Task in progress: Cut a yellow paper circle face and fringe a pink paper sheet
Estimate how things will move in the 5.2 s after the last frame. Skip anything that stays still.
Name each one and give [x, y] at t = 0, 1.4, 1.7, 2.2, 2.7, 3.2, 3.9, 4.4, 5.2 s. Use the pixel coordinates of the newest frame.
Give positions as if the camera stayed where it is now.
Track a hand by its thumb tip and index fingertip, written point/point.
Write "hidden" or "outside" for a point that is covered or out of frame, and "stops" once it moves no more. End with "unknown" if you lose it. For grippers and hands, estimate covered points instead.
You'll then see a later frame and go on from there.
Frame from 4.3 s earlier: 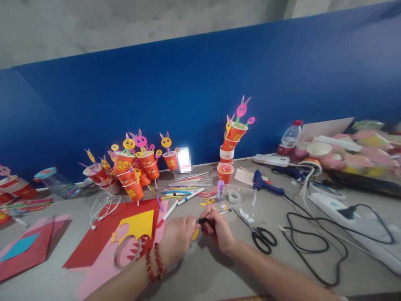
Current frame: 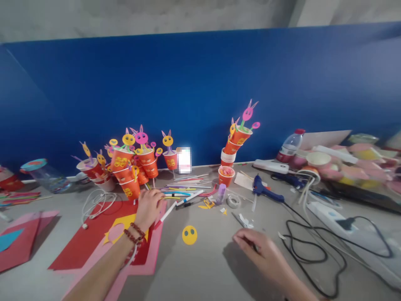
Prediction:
white marker with black neck: [169, 211] [204, 217] [208, 232] [224, 224] [210, 223] [202, 223] [201, 225] stops
white marker cap: hidden [184, 224] [179, 218] [173, 211] [168, 206] stops
left hand: [163, 198]/[167, 198] [184, 224]/[185, 224] unknown
right hand: [235, 237]/[236, 247] [192, 217]/[191, 222] [194, 231]/[198, 240] [212, 223]/[212, 225] [197, 226]/[202, 229] [193, 226]/[195, 230] [192, 229]/[193, 232] stops

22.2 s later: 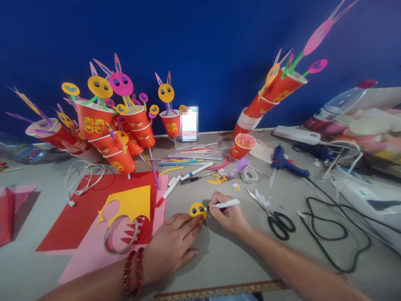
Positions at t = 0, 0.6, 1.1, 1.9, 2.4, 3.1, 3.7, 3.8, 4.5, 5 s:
white marker with black neck: [223, 205] [224, 205] [223, 205] [223, 205] [223, 205] [225, 201] [223, 202] [224, 200] [254, 242] [247, 257]
left hand: [200, 254]/[204, 227] [199, 253]/[204, 227] [200, 253]/[204, 227] [200, 254]/[204, 227] [200, 254]/[203, 226] [200, 254]/[204, 227] [196, 252]/[204, 226] [197, 251]/[204, 227] [183, 176]/[184, 179] [170, 176]/[170, 178]
right hand: [213, 208]/[214, 212] [212, 207]/[214, 211] [212, 208]/[214, 212] [212, 208]/[214, 212] [212, 207]/[214, 211] [211, 200]/[212, 204] [210, 198]/[208, 201] [210, 197]/[210, 198] [234, 229]/[231, 233] [225, 246]/[225, 256]

